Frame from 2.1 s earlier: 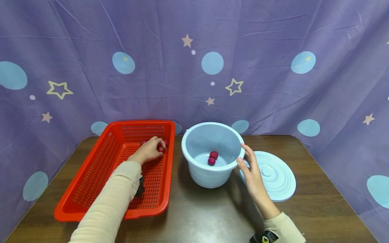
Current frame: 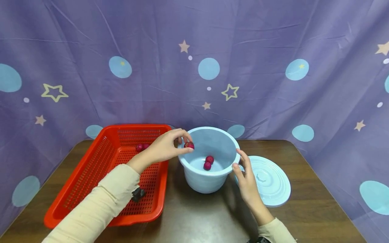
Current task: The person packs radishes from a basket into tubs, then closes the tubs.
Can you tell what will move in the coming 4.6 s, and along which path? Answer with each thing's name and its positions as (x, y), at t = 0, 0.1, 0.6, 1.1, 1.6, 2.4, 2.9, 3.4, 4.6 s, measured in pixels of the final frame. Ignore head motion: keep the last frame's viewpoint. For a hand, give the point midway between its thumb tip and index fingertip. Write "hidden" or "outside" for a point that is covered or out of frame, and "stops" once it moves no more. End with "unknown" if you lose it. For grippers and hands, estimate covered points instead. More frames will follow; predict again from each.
red radish: (189, 146) (188, 147) (188, 158) (202, 169) stops
red radish: (139, 148) (139, 148) (139, 148) hidden hidden hidden (134, 146) (133, 146) (146, 133)
left hand: (188, 148) (187, 148) (183, 146) (169, 137) (150, 136) (140, 142) (132, 147) (131, 147) (142, 132)

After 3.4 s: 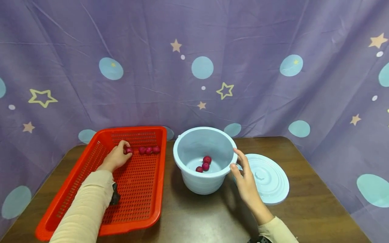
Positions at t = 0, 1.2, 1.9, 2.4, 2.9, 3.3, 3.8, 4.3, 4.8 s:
red radish: (128, 150) (140, 136) (160, 138) (176, 145) (180, 154) (180, 152) (196, 161) (212, 170) (212, 170)
left hand: (126, 151) (137, 135) (156, 138) (172, 146) (176, 155) (177, 152) (167, 145) (150, 145) (140, 146)

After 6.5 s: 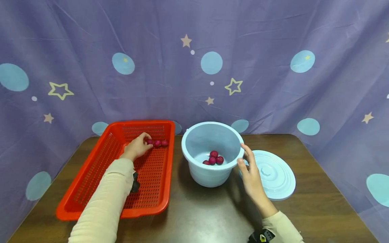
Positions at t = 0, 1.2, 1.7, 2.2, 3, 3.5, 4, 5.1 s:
red radish: (150, 142) (165, 135) (174, 133) (184, 135) (200, 157) stops
left hand: (147, 142) (163, 135) (171, 135) (180, 136) (175, 135) (161, 133) (154, 141) (152, 144)

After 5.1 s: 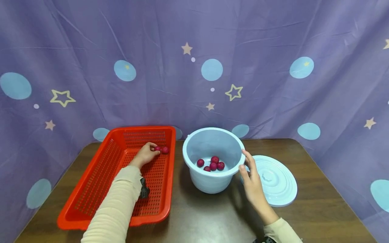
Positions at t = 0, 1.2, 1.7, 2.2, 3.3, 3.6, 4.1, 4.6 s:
red radish: (157, 149) (168, 132) (177, 130) (187, 137) (221, 170) hidden hidden hidden
left hand: (153, 150) (165, 132) (174, 131) (185, 139) (179, 137) (168, 136) (161, 142) (160, 147)

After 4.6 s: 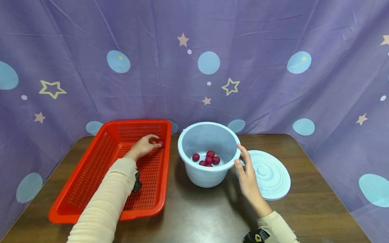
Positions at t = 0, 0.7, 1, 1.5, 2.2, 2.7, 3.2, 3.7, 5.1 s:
red radish: (160, 144) (160, 144) (159, 144) (156, 137) (158, 127) (167, 124) (180, 129) (186, 137) hidden
left hand: (155, 142) (157, 144) (156, 145) (153, 138) (154, 127) (165, 125) (177, 130) (183, 137) (193, 172)
right hand: (232, 152) (232, 152) (232, 152) (233, 152) (232, 152) (232, 152) (232, 152) (232, 152) (252, 153)

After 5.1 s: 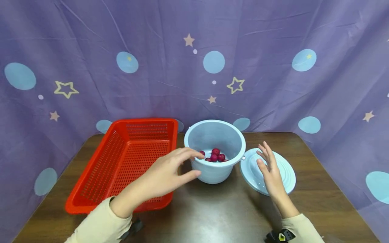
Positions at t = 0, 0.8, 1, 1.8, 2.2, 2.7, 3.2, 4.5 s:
light blue round lid: (268, 171) (268, 171) (268, 171) (268, 171) (267, 171) (269, 170) (271, 168) (284, 166)
left hand: (199, 166) (237, 192) (245, 188) (247, 175) (247, 176) (247, 176) (248, 174) (255, 172)
right hand: (256, 150) (283, 169) (284, 173) (286, 163) (283, 167) (285, 166) (287, 165) (311, 160)

